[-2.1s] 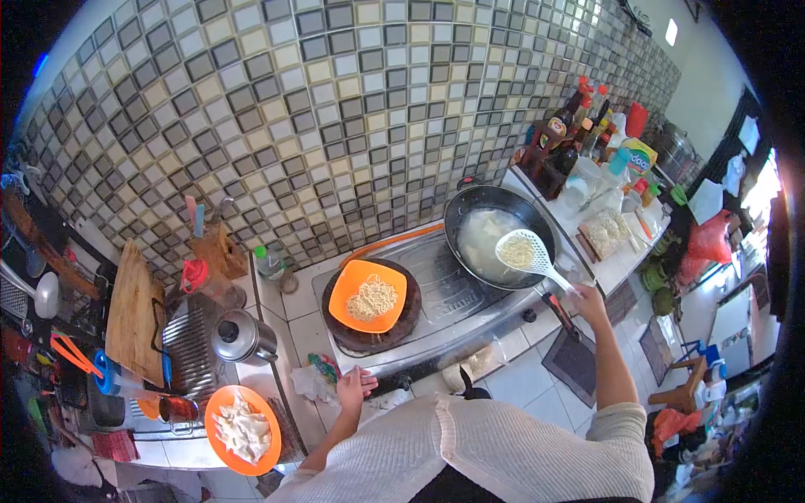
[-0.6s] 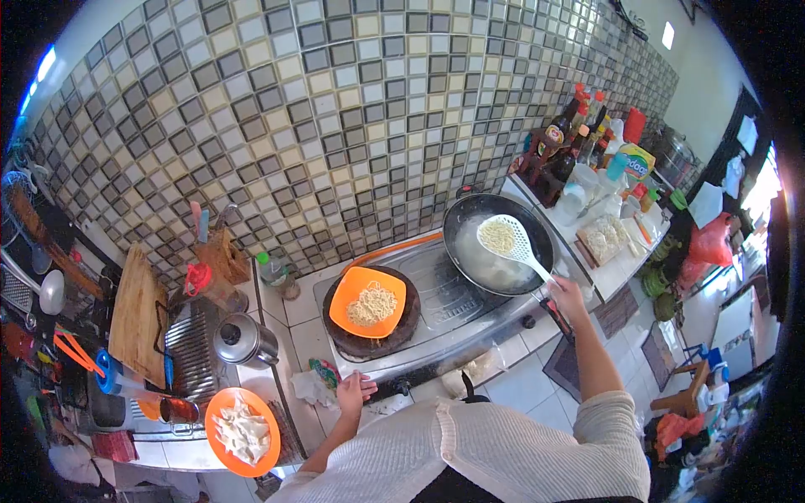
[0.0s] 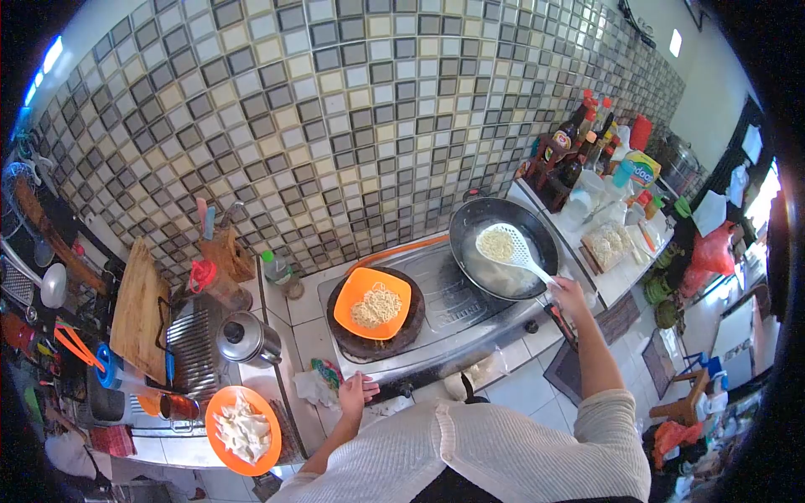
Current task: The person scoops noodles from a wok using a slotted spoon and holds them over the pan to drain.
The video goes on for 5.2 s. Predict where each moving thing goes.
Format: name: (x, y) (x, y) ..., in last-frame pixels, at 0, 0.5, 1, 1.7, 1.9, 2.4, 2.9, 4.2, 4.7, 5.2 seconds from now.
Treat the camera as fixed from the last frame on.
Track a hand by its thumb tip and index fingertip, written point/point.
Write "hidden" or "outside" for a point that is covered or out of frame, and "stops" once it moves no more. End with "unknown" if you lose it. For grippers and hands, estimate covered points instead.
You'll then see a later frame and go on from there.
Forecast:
white slotted spoon: (519, 255) (521, 265) (504, 261) (528, 272) (533, 270) (542, 257) (521, 255) (514, 238) (508, 269) (497, 252)
clump of noodles: (497, 245) (501, 256) (476, 250) (502, 265) (506, 260) (522, 239) (503, 245) (494, 222) (485, 259) (473, 239)
right hand: (550, 287)/(550, 282) (547, 292)/(548, 284) (532, 288)/(531, 286) (556, 300)/(556, 293) (558, 303)/(559, 296) (566, 295)/(566, 292) (541, 281)/(545, 276) (533, 273)/(532, 271) (532, 297)/(534, 290) (521, 283)/(518, 283)

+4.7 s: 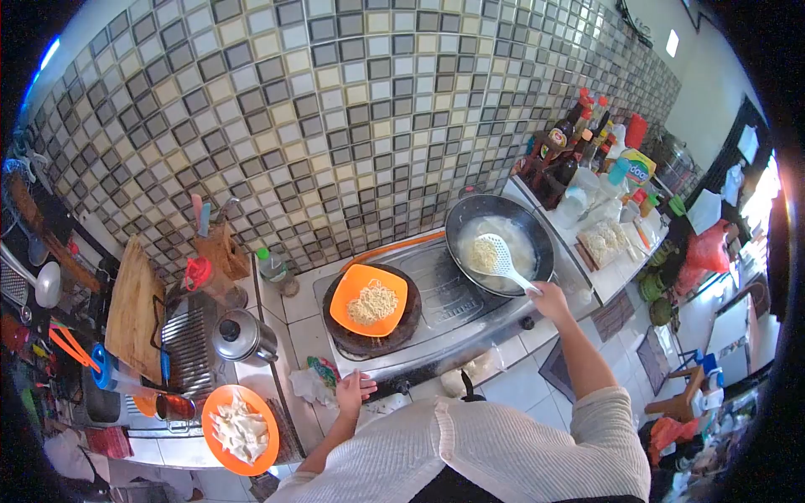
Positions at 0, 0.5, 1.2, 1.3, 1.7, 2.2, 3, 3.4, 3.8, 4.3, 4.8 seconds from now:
white slotted spoon: (504, 265) (493, 249) (529, 229) (527, 238) (511, 259) (494, 251) (509, 260) (507, 261) (502, 260) (518, 258) (525, 258)
clump of noodles: (482, 255) (469, 235) (508, 208) (507, 220) (491, 248) (472, 238) (486, 250) (483, 253) (475, 251) (494, 244) (504, 241)
right hand: (529, 293)/(530, 287) (517, 280)/(514, 279) (549, 272)/(545, 270) (547, 277)/(544, 275) (533, 285)/(536, 281) (516, 279)/(517, 275) (537, 284)/(536, 282) (536, 286)/(536, 280) (533, 288)/(533, 281) (547, 290)/(548, 282) (552, 292)/(555, 284)

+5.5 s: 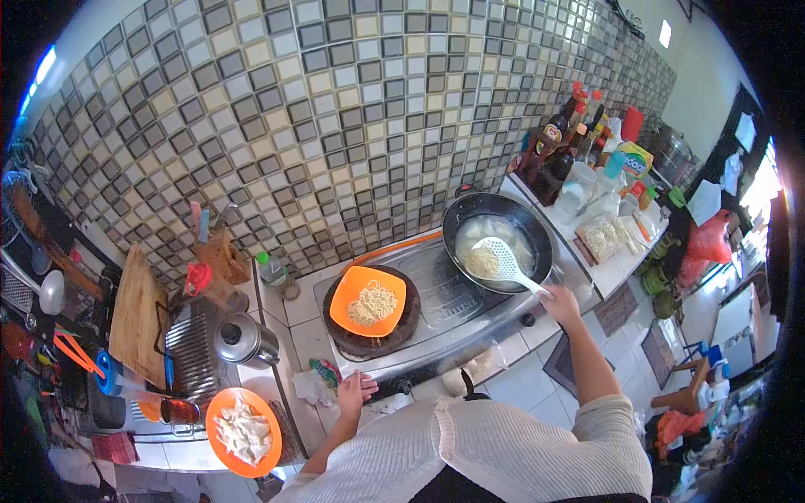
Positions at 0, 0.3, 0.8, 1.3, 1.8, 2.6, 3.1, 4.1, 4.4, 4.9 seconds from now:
white slotted spoon: (509, 269) (511, 268) (493, 256) (503, 236) (503, 259) (492, 242) (519, 214) (525, 242) (527, 242) (530, 239)
clump of noodles: (482, 262) (489, 257) (469, 242) (480, 215) (480, 248) (470, 228) (502, 184) (511, 220) (520, 221) (518, 219)
right hand: (541, 296)/(542, 289) (538, 296)/(541, 287) (514, 287)/(518, 280) (525, 281)/(519, 280) (524, 288)/(528, 282) (507, 271)/(503, 273) (528, 266)/(526, 262) (531, 287)/(530, 283) (534, 288)/(533, 286) (542, 287)/(542, 282)

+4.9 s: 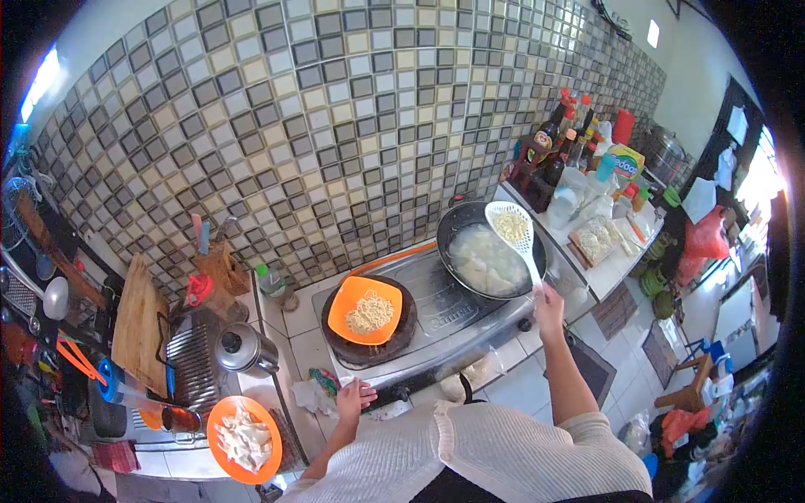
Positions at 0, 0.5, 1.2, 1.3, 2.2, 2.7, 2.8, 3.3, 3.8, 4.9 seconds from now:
white slotted spoon: (522, 244) (514, 252) (512, 252) (508, 259) (507, 263) (512, 236) (508, 238) (501, 252) (506, 250) (514, 237)
clump of noodles: (509, 225) (504, 237) (507, 227) (505, 240) (492, 246) (497, 212) (497, 211) (488, 231) (493, 228) (512, 165)
right hand: (535, 291)/(535, 286) (530, 295)/(530, 290) (527, 300)/(529, 290) (526, 302)/(527, 293) (520, 303)/(519, 301) (522, 291)/(519, 287) (519, 292)/(515, 287) (516, 295)/(511, 292) (518, 295)/(514, 290) (524, 286)/(519, 282)

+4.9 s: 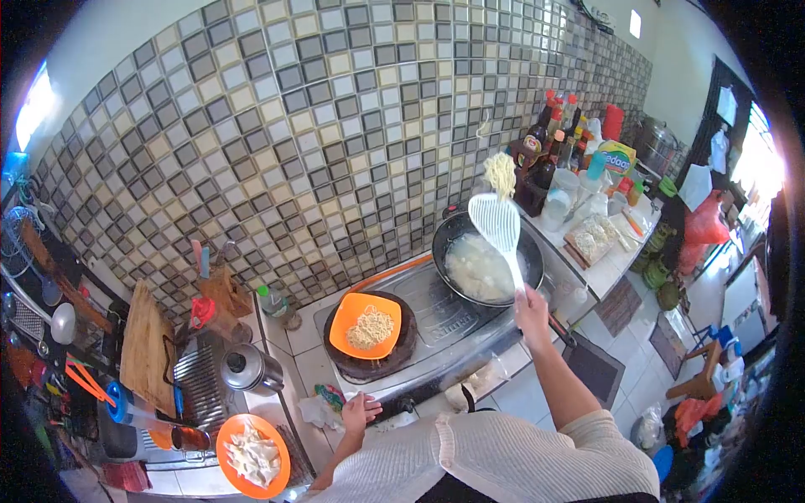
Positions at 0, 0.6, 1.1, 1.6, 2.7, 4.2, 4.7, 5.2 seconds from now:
white slotted spoon: (506, 244) (497, 276) (510, 262) (525, 245) (515, 265) (531, 252) (520, 264) (511, 276)
clump of noodles: (499, 174) (486, 267) (503, 247) (521, 219) (520, 209) (517, 234) (500, 253) (490, 268)
right hand: (518, 292)/(514, 289) (511, 311)/(507, 314) (519, 307)/(517, 300) (532, 301)/(531, 293) (530, 310)/(526, 305) (550, 297)/(546, 299) (555, 290)/(557, 297) (545, 288)/(545, 284)

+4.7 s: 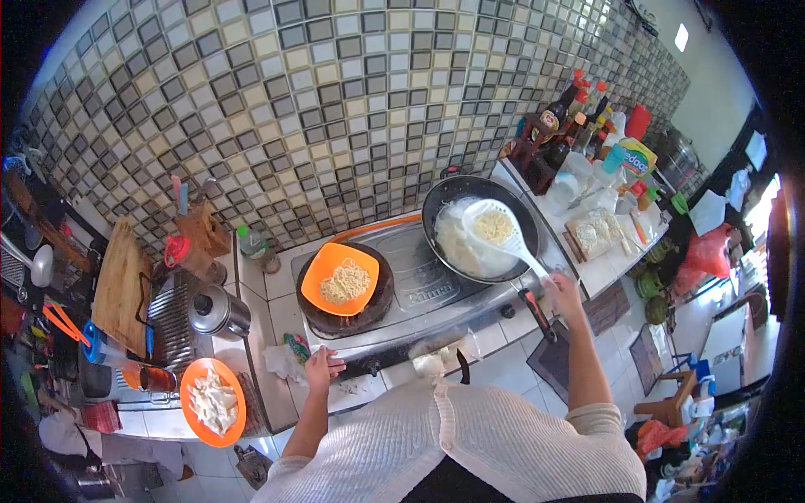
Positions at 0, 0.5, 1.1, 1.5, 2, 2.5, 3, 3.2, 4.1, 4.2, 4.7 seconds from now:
white slotted spoon: (513, 243) (502, 253) (512, 234) (545, 240) (535, 240) (518, 252) (521, 240) (526, 234) (500, 251) (499, 248) (519, 245)
clump of noodles: (493, 226) (480, 240) (487, 220) (522, 232) (511, 240) (488, 256) (488, 237) (493, 229) (468, 249) (464, 246) (490, 243)
left hand: (321, 346)/(334, 354) (324, 362)/(334, 359) (344, 390)/(338, 411) (325, 393)/(338, 402) (324, 394)/(336, 409) (327, 395)/(338, 419) (327, 392)/(336, 415) (330, 391)/(338, 405) (336, 390)/(350, 384) stops
right hand: (545, 279)/(546, 287) (535, 274)/(536, 269) (546, 265)/(546, 265) (580, 261)/(580, 257) (576, 243)/(573, 243) (563, 250)/(559, 249) (568, 253)/(564, 253) (573, 250)/(569, 249) (543, 256)/(539, 253) (542, 256)/(540, 252) (563, 252)/(560, 251)

